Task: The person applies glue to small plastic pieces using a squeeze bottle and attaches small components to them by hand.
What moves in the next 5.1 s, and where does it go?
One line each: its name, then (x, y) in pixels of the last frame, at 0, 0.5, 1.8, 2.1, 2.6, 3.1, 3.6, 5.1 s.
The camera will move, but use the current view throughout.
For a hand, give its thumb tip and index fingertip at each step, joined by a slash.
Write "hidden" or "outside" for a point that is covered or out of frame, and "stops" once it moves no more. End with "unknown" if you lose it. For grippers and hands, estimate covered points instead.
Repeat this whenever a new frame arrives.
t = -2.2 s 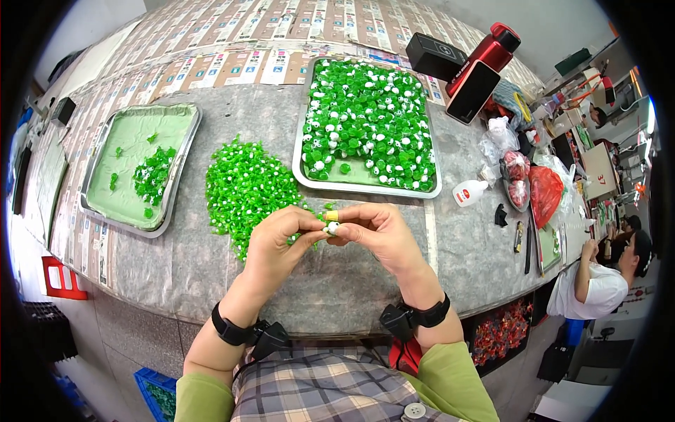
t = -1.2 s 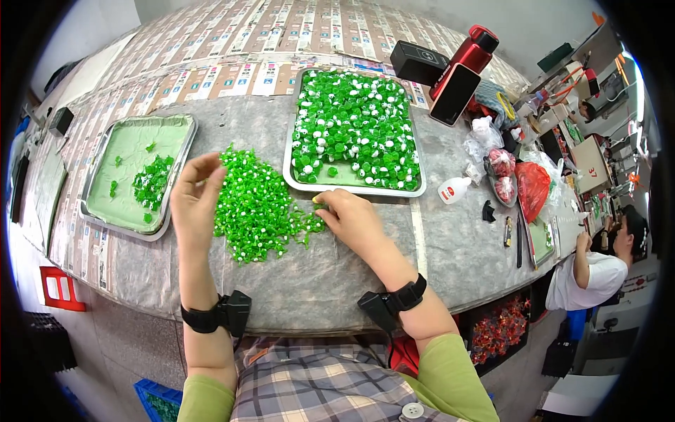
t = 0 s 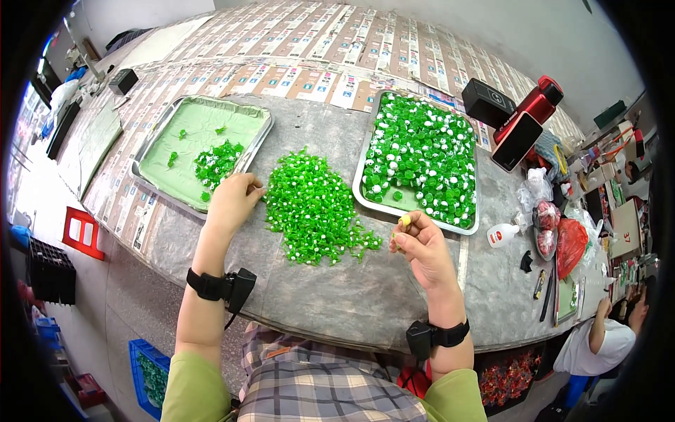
small green plastic body piece: hidden hidden (383, 227) (366, 203) (386, 161) (387, 148) hidden (374, 227)
left hand: (260, 189)/(256, 185) (219, 142)/(209, 129) (374, 225)/(375, 223) (360, 201)/(362, 200) (378, 163)/(376, 161) (384, 154)/(379, 150) (404, 175)/(398, 170) (366, 221)/(368, 224)
right hand: (399, 237)/(404, 226) (395, 238)/(399, 225) (400, 228)/(397, 215) (343, 278)/(352, 252) (319, 305)/(326, 259) (321, 300)/(326, 253) (324, 290)/(331, 248) (500, 233)/(517, 228)

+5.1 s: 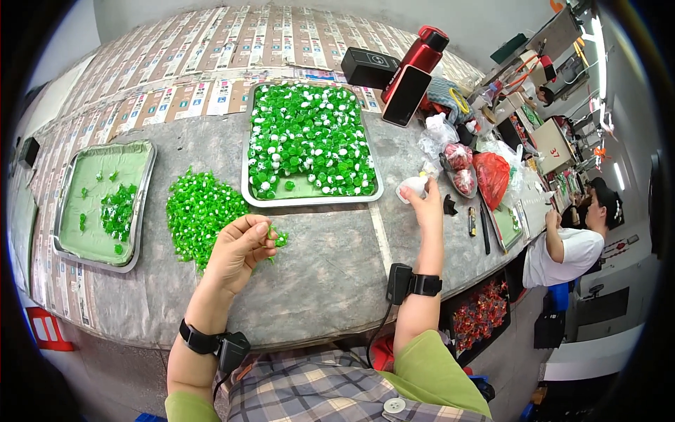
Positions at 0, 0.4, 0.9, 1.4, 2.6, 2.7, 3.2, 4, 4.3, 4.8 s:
white squeeze glue bottle: (412, 188) (410, 164) (354, 223) (349, 228) (342, 224) (339, 224) (416, 165) (409, 182) stops
round green and white plastic head: (289, 186) (289, 186) (289, 186) (289, 186) (289, 186) (289, 186) (289, 186) (291, 182) (287, 210) (284, 225)
right hand: (410, 186)/(428, 176) (404, 171)/(405, 154) (349, 238)/(364, 206) (343, 240)/(358, 209) (343, 234)/(355, 208) (343, 233)/(355, 208) (412, 171)/(422, 160) (295, 186)/(298, 174) (295, 214)/(290, 202) (293, 231)/(290, 216)

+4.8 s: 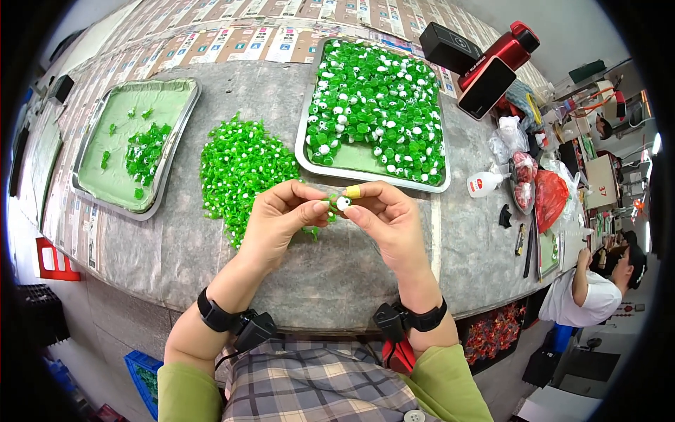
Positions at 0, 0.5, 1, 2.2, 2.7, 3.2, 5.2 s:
white squeeze glue bottle: (483, 185) (483, 185) (483, 185) (483, 185) (483, 185) (470, 177) (410, 229)
small green plastic body piece: (332, 202) (335, 211) (329, 205) (180, 182) stops
round green and white plastic head: (343, 203) (342, 210) (337, 203) (182, 187) stops
small green plastic body piece: hidden hidden hidden (335, 215) (316, 202) stops
left hand: (320, 202)/(321, 198) (328, 217)/(326, 209) (324, 213)/(319, 206) (326, 211)/(337, 213) (307, 198)/(310, 196) (308, 203)/(316, 198) (311, 202)/(316, 194)
right hand: (351, 211)/(350, 193) (349, 215)/(341, 195) (347, 208)/(339, 191) (342, 220)/(345, 207) (489, 180)/(508, 181) (459, 182)/(472, 170) (386, 246)/(425, 211)

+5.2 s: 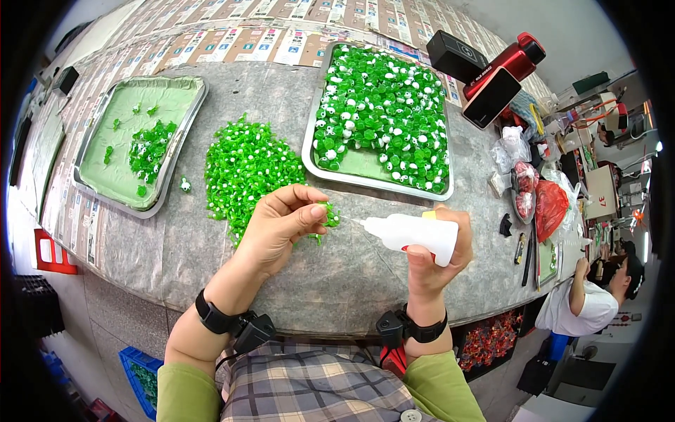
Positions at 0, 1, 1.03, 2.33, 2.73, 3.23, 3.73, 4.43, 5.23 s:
white squeeze glue bottle: (416, 236) (480, 195) stops
small green plastic body piece: (327, 209) (317, 190) (317, 191) (329, 214) (329, 213) (333, 220) (277, 170) hidden hidden
round green and white plastic head: hidden hidden hidden (339, 217) (340, 212) (342, 220) (284, 167) hidden hidden
left hand: (318, 207)/(322, 199) (307, 192)/(311, 186) (307, 193)/(311, 186) (319, 210)/(323, 206) (319, 210)/(321, 205) (329, 228)/(326, 218) (266, 175)/(263, 170) (151, 166)/(148, 155) (345, 212)/(353, 203)
right hand: (392, 253)/(431, 220) (485, 182)/(502, 176) (470, 173)/(486, 163) (348, 221)/(341, 207) (346, 224)/(348, 202) (349, 223)/(339, 207) (356, 208)/(354, 181) (354, 202)/(353, 192) (358, 220)/(361, 213)

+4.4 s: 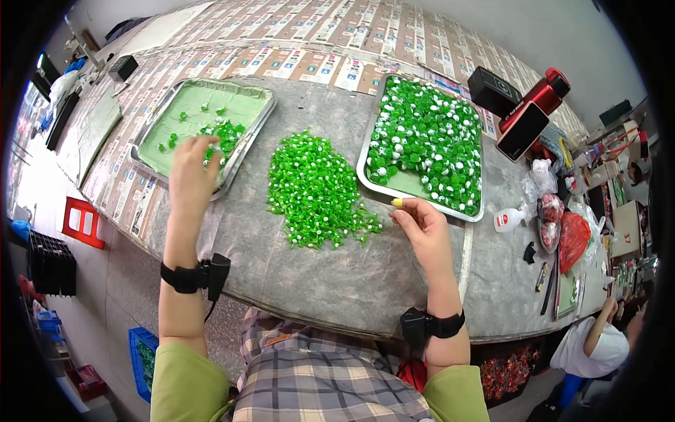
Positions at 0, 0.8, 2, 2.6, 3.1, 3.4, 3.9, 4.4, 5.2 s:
white squeeze glue bottle: (507, 219) (507, 219) (468, 222) (453, 238) (458, 234) (462, 237) (453, 238) (518, 206) (511, 227)
small green plastic body piece: hidden (395, 216) (378, 211) (380, 214) (382, 217) (384, 218) (380, 214) (377, 209) (381, 207)
left hand: (222, 157)/(220, 147) (390, 217)/(397, 212) (369, 209)/(374, 208) unknown
right hand: (397, 213)/(396, 205) (400, 226)/(403, 220) (472, 232)/(484, 212) (443, 249)/(464, 229) (454, 245)/(473, 226) (464, 249)/(472, 227) (445, 248)/(466, 229) (513, 210)/(521, 203) (383, 176)/(392, 162)

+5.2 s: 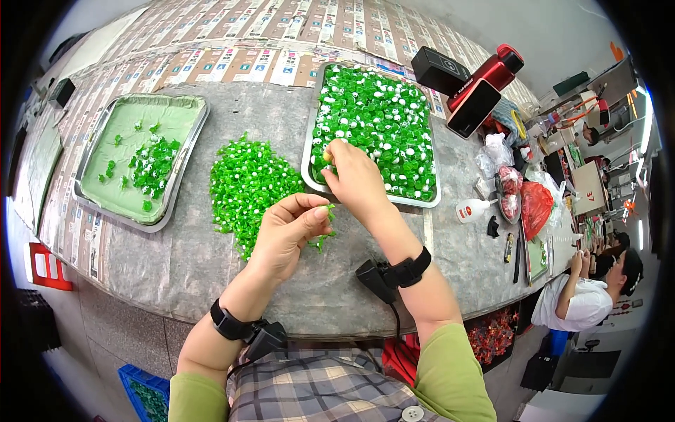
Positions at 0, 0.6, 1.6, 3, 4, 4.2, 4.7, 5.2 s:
white squeeze glue bottle: (471, 210) (471, 210) (471, 210) (471, 210) (472, 193) (455, 199) (413, 227) (408, 227)
small green plastic body piece: (330, 210) (336, 220) (337, 224) hidden hidden hidden hidden hidden
small green plastic body piece: hidden hidden hidden (344, 222) (334, 220) stops
left hand: (321, 209)/(323, 203) (329, 217)/(333, 211) (333, 228)/(331, 220) (335, 220)/(345, 211) (325, 220)/(332, 211) (322, 217)/(327, 213) stops
right hand: (328, 172)/(336, 157) (354, 213)/(346, 203) (352, 229)/(349, 212) (351, 228)/(356, 218) (467, 194)/(467, 183) (447, 210)/(454, 187) (399, 243)/(423, 214) (392, 240)/(417, 214)

